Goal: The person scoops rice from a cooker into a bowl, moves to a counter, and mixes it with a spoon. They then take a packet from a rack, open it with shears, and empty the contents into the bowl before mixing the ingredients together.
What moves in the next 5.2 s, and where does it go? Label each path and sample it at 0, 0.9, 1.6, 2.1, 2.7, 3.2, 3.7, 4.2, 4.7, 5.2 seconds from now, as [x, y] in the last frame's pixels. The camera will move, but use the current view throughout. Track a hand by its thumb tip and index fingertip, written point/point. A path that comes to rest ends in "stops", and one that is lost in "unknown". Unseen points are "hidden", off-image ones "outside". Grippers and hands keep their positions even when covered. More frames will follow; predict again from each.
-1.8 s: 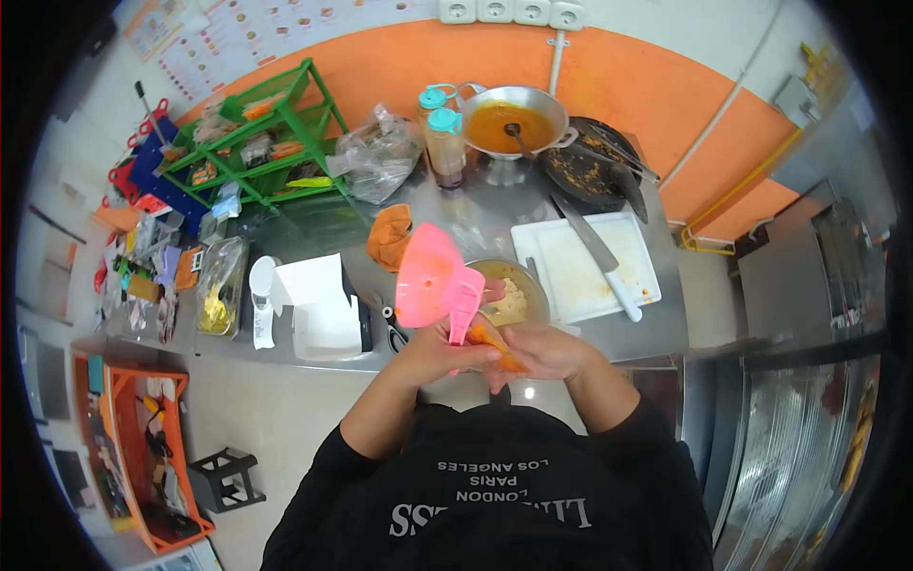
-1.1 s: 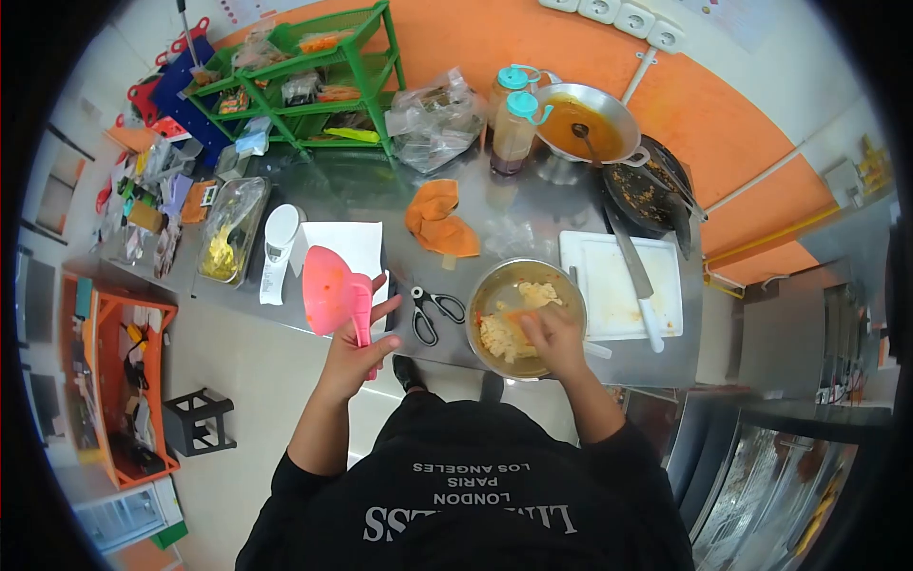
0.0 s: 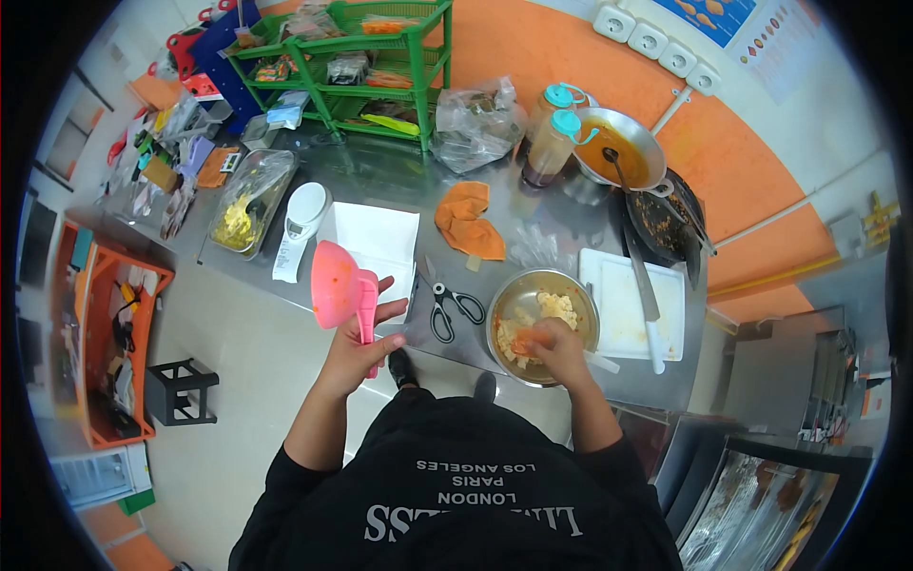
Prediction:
pink plastic scoop: [344, 288] [346, 288] [408, 287] [305, 293] [181, 309] [182, 299] [191, 285] [203, 262] [298, 247] [462, 296]
orange seasoning packet: [528, 344] [553, 336] [608, 316] [574, 239] [355, 27] [343, 34] stops
white rice paddle: [599, 361] [599, 361] [599, 361] [599, 361] [599, 361] [599, 361] [599, 361] [599, 361] [599, 361] [581, 333]
left hand: [403, 336]/[403, 302] [402, 337]/[407, 304] [450, 341]/[458, 312] [350, 333]/[348, 296] [211, 319]/[208, 299] [208, 308]/[207, 291] [217, 299]/[216, 281] [229, 287]/[233, 268] [330, 286]/[345, 278] [480, 323]/[479, 315]
right hand: [533, 336]/[538, 324] [563, 329]/[567, 318] [617, 319]/[627, 309] [578, 240]/[585, 236] [355, 24]/[358, 17] [346, 33]/[343, 26] [347, 24]/[348, 20] [317, 48]/[322, 18] [594, 320]/[612, 316] [597, 347]/[604, 342]

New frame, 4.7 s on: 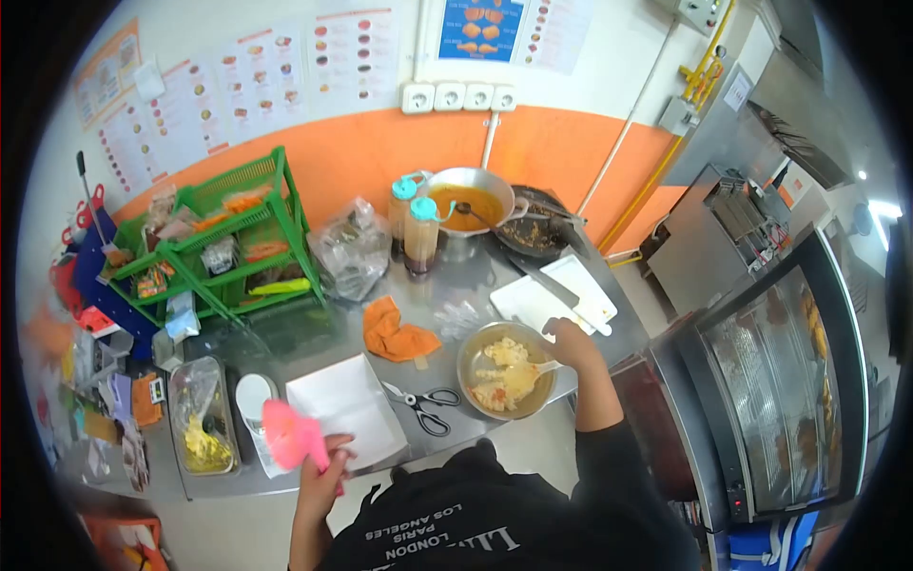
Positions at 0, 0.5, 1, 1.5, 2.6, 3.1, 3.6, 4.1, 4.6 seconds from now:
pink plastic scoop: [294, 437] [432, 392] [439, 396] stops
white rice paddle: [525, 375] [536, 352] [519, 387] [503, 371] [512, 392] [518, 376] [510, 395] [506, 362] [521, 381]
left hand: [343, 451]/[348, 438] [460, 402]/[454, 397] [470, 401]/[468, 402] [471, 400]/[466, 404] [470, 402]/[466, 403] [474, 403]/[468, 402] [475, 404]/[471, 406] [473, 403]/[466, 401] [471, 403]/[464, 402]
right hand: [539, 338]/[548, 326] [554, 353]/[555, 346] [535, 387]/[522, 375] [525, 359]/[524, 360] [531, 371]/[533, 373] [536, 369]/[534, 369] [541, 379]/[524, 374] [531, 361]/[525, 359] [543, 374]/[528, 371]

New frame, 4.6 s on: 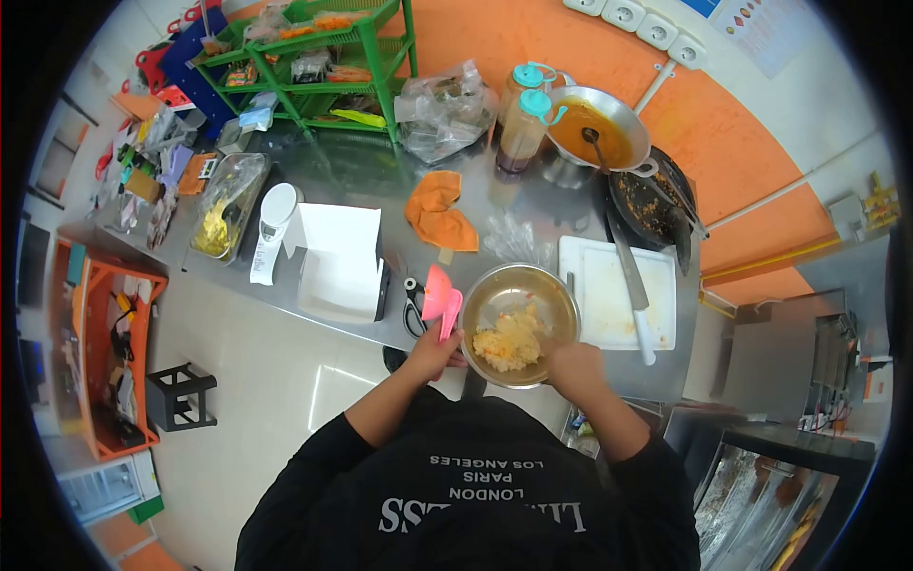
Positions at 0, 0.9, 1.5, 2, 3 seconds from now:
white rice paddle: [524, 343] [568, 321] [515, 349] [526, 332] [535, 309]
right hand: [547, 354]/[536, 339] [577, 344]/[580, 340] [541, 368]/[534, 351] [543, 341]/[524, 325] [568, 325]/[561, 317]

